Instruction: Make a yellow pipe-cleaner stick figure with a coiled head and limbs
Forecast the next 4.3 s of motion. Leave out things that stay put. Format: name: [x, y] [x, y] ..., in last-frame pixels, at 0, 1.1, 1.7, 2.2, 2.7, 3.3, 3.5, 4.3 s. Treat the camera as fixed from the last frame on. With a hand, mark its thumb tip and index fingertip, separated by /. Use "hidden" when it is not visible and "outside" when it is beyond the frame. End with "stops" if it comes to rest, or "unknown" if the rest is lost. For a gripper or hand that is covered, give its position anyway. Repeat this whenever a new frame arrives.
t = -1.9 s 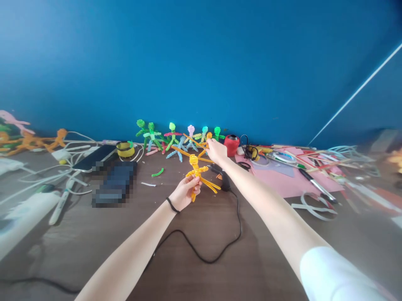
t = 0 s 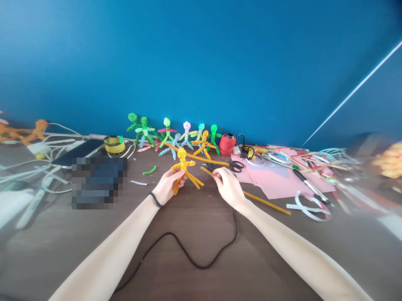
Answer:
yellow pipe-cleaner stick figure: [183, 166] [202, 174] [204, 173] [206, 174] [200, 171] stops
long yellow pipe cleaner: [249, 195] [251, 198] [245, 198] [244, 197] [239, 202] [240, 201] [243, 201] [245, 202]
left hand: [186, 172]/[184, 173] [202, 183]/[201, 186] [207, 184]/[205, 188] [209, 186]/[206, 186] [204, 180]/[201, 183] [203, 179]/[200, 190] [203, 179]/[203, 185] [202, 182]/[201, 178]
right hand: [218, 176]/[214, 176] [212, 183]/[207, 185] [209, 189]/[202, 189] [210, 187]/[203, 186] [205, 193]/[198, 191] [207, 193]/[200, 190] [210, 191]/[201, 188] [210, 191]/[201, 189]

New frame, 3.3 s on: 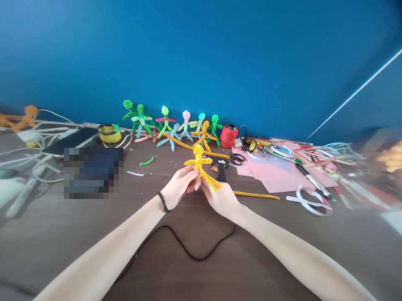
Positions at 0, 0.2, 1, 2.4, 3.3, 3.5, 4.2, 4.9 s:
long yellow pipe cleaner: [240, 194] [242, 195] [245, 195] [242, 194] [247, 209] [248, 208] [280, 217] [257, 208]
left hand: [201, 171]/[198, 182] [201, 171]/[200, 177] [199, 174]/[199, 169] [206, 177]/[206, 175] [203, 175]/[201, 173] [203, 176]/[201, 172] [201, 179]/[202, 178] [202, 173]/[200, 174]
right hand: [204, 186]/[198, 182] [208, 183]/[199, 180] [209, 183]/[199, 181] [203, 186]/[198, 185] [205, 187]/[198, 181] [206, 188]/[197, 179] [210, 174]/[204, 173] [202, 185]/[197, 182]

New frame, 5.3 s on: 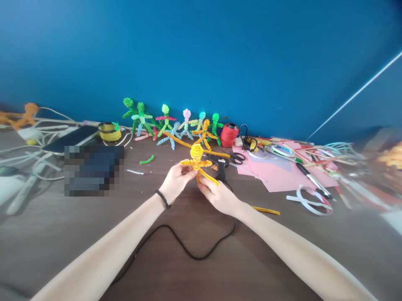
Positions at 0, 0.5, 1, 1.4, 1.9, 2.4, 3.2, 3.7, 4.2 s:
long yellow pipe cleaner: [257, 209] [253, 208] [269, 214] [208, 169] [271, 216] [261, 212] [212, 178] [211, 180] [209, 183]
right hand: [200, 185]/[194, 184] [198, 187]/[197, 186] [205, 177]/[202, 179] [211, 171]/[207, 175] [203, 181]/[196, 179] [201, 183]/[199, 185] [208, 178]/[207, 183] [205, 180]/[206, 186] [201, 184]/[204, 187]

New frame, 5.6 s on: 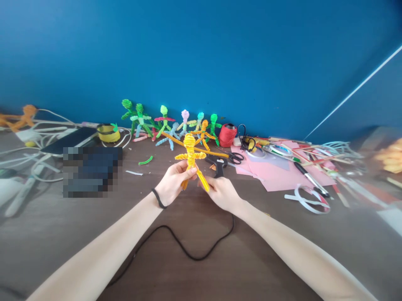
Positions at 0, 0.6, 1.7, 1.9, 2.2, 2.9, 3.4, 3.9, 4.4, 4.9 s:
long yellow pipe cleaner: [205, 183] [252, 210] [206, 178] [204, 178] [200, 178] [204, 174] [200, 176] [198, 179] [204, 174] [204, 176]
right hand: [202, 183]/[202, 188] [192, 194]/[193, 195] [207, 176]/[208, 188] [205, 181]/[205, 192] [197, 185]/[197, 197] [208, 170]/[208, 181] [200, 183]/[198, 190] [197, 186]/[198, 194] [209, 171]/[214, 181] [205, 180]/[204, 188]

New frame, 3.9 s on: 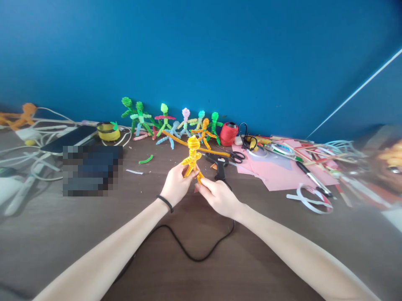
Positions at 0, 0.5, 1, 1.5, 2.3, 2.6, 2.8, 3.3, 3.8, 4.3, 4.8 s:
yellow pipe-cleaner stick figure: [192, 157] [190, 154] [188, 153] [187, 156] [185, 154] [185, 155] [190, 158] [184, 154] [180, 154] [186, 157] [181, 154]
long yellow pipe cleaner: [199, 178] [206, 173] [205, 176] [198, 177] [203, 176] [198, 179] [198, 178] [203, 175] stops
right hand: [198, 186]/[199, 194] [210, 170]/[215, 180] [206, 179]/[205, 187] [199, 186]/[199, 194] [204, 177]/[202, 188] [196, 188]/[196, 191] [198, 187]/[200, 193] [208, 174]/[211, 185] [198, 185]/[195, 191] [206, 177]/[205, 184] [206, 175]/[208, 186]

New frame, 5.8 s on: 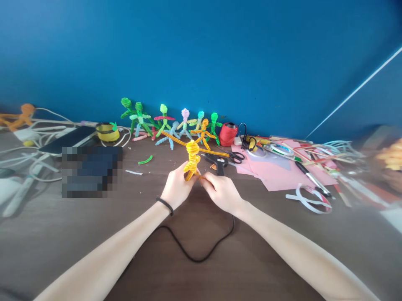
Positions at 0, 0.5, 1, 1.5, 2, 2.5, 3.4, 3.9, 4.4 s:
yellow pipe-cleaner stick figure: [192, 161] [185, 158] [180, 157] [193, 161] [187, 159] [181, 158] [186, 158] [186, 158] [181, 159]
long yellow pipe cleaner: [198, 174] [204, 176] [200, 175] [201, 181] [206, 177] [201, 175] [204, 178] [201, 181] [198, 179]
right hand: [203, 180]/[203, 186] [208, 174]/[208, 182] [199, 187]/[198, 187] [205, 180]/[206, 184] [208, 172]/[210, 182] [200, 187]/[198, 183] [206, 174]/[201, 177] [196, 187]/[197, 188] [195, 189]/[195, 192]

